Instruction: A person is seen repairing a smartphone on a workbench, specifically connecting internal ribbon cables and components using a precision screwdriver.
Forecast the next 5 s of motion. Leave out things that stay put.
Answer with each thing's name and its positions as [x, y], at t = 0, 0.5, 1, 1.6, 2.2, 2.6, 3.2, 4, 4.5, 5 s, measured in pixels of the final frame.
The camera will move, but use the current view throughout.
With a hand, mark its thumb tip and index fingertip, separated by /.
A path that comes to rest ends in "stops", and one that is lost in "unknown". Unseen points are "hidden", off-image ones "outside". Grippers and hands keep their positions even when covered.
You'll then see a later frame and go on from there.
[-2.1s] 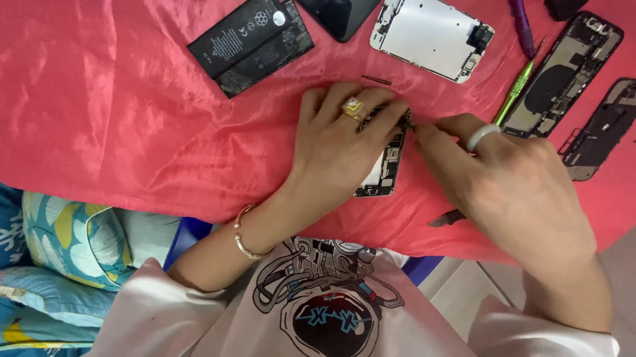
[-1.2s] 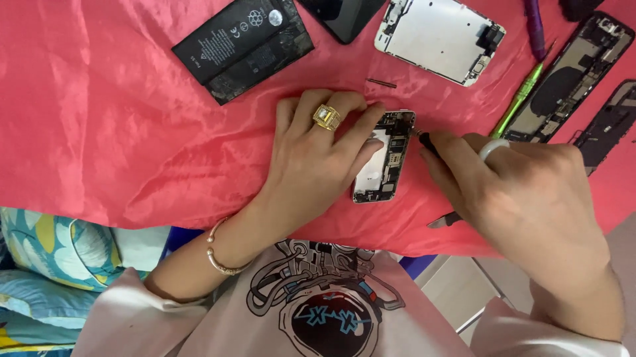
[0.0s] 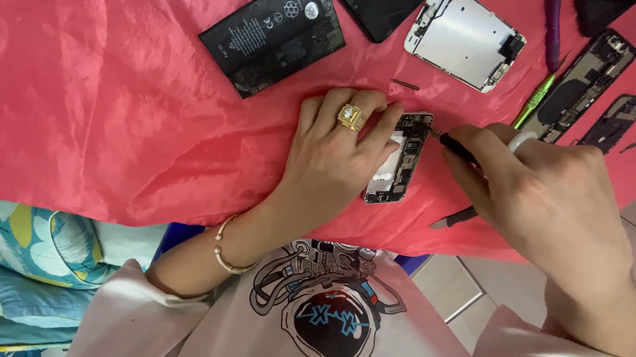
left hand: [396, 137]/[397, 109] [395, 136]/[397, 106] [395, 134]/[397, 105] [394, 128]/[395, 107] [393, 131]/[397, 105] [395, 128]/[394, 105] [395, 130]/[396, 104] [394, 128]/[394, 104] [393, 126]/[395, 104] [390, 125]/[392, 103]
right hand: [454, 143]/[479, 147] [456, 147]/[472, 139] [451, 144]/[474, 143] [458, 143]/[467, 131] [453, 142]/[475, 135] [450, 142]/[475, 139] [444, 141]/[478, 140] [451, 143]/[472, 134] [450, 144]/[459, 127] [446, 145]/[449, 134]

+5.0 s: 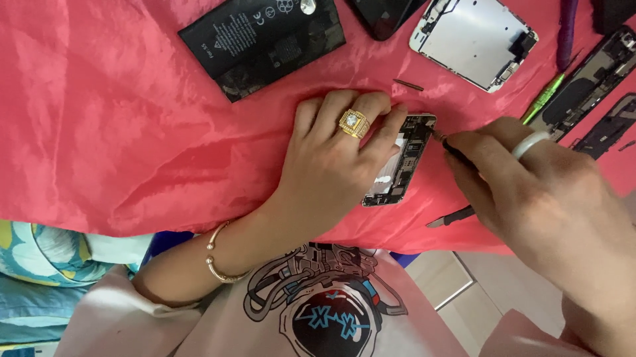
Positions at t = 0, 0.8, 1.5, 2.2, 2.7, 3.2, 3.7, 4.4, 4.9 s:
opened small silver phone chassis: [396, 160] [396, 160] [396, 160] [392, 177] [388, 192] [471, 280] outside hidden outside
black precision screwdriver with silver collar: [462, 157] [470, 152] [470, 154] [484, 129] [476, 151] [620, 257] hidden hidden outside
left hand: [397, 131]/[400, 108] [397, 127]/[400, 108] [397, 124]/[404, 107] [400, 130]/[411, 137] [402, 188]/[396, 157] [539, 315]/[579, 312] unknown
right hand: [456, 153]/[460, 141] [448, 148]/[495, 165] [456, 150]/[482, 143] [437, 158]/[461, 131] [434, 171]/[451, 152] [544, 273]/[606, 251] outside unknown

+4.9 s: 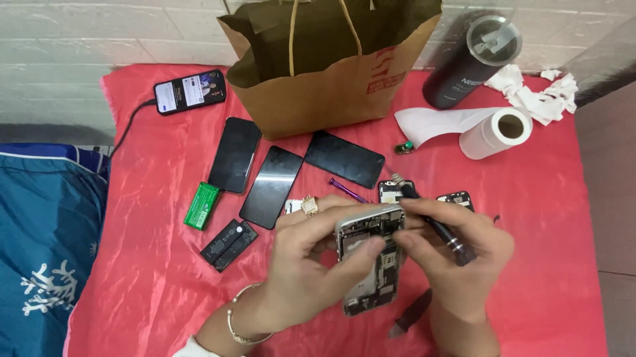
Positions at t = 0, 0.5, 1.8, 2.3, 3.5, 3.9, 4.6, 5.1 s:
opened small silver phone chassis: [371, 258] [368, 243] [369, 238] [370, 239] [369, 243] stops
black precision screwdriver with silver collar: [429, 215] [494, 277] [444, 272] [442, 272] [440, 274] [435, 273] [435, 274] [436, 268]
left hand: [379, 240]/[383, 210] [375, 222]/[378, 198] [377, 222]/[382, 200] [376, 224]/[380, 198] [374, 223]/[378, 200] stops
right hand: [396, 228]/[410, 204] [515, 292]/[487, 258] [455, 277]/[439, 258] [451, 271]/[440, 260] [450, 276]/[437, 267] [447, 268]/[434, 266] [446, 280]/[433, 265] [447, 263]/[439, 261]

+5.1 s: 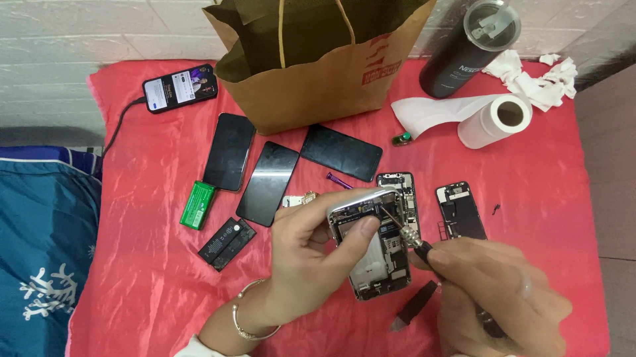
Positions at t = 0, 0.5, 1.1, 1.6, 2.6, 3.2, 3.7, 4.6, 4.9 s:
opened small silver phone chassis: [371, 244] [370, 244] [371, 243] [371, 242] [363, 227] [346, 240] [335, 257] [324, 269] [324, 269]
black precision screwdriver with silver collar: [437, 267] [436, 263] [435, 265] [431, 265] [448, 264] [443, 276] [423, 270] [347, 288] [344, 264]
left hand: [374, 220]/[372, 196] [375, 218]/[370, 192] [372, 220]/[370, 192] [372, 218]/[369, 193] [354, 198]/[357, 174] [334, 218]/[335, 196] [322, 237]/[317, 213] [300, 275]/[296, 244] [301, 249]/[303, 242]
right hand: [449, 261]/[440, 259] [445, 268]/[439, 259] [436, 267]/[432, 259] [433, 272]/[434, 260] [485, 256]/[475, 255] [461, 254]/[443, 271] [466, 258]/[464, 277] [345, 291]/[346, 285] [348, 273]/[342, 264]

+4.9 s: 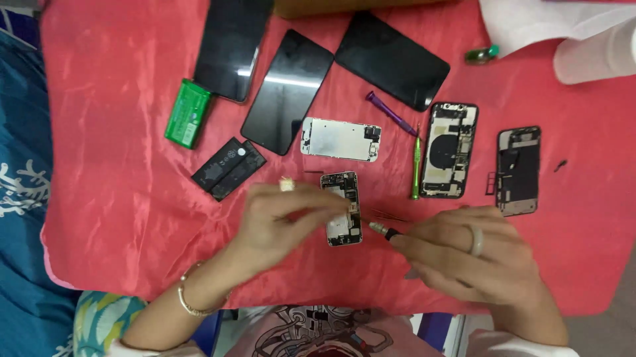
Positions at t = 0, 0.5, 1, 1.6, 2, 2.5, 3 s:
black precision screwdriver with silver collar: [406, 244] [414, 192] [404, 195] [385, 203] [372, 203] [373, 204] [362, 197]
left hand: [342, 209]/[346, 201] [342, 136]/[342, 127] [317, 178]/[315, 161] [324, 203]/[323, 183] [323, 201]/[319, 184] [328, 207]/[320, 186] [326, 206]/[319, 187]
right hand: [414, 260]/[402, 243] [413, 192]/[405, 190] [405, 198]/[396, 191] [378, 213]/[376, 192] [370, 208]/[368, 195] [366, 205]/[368, 195] [359, 200]/[361, 187]

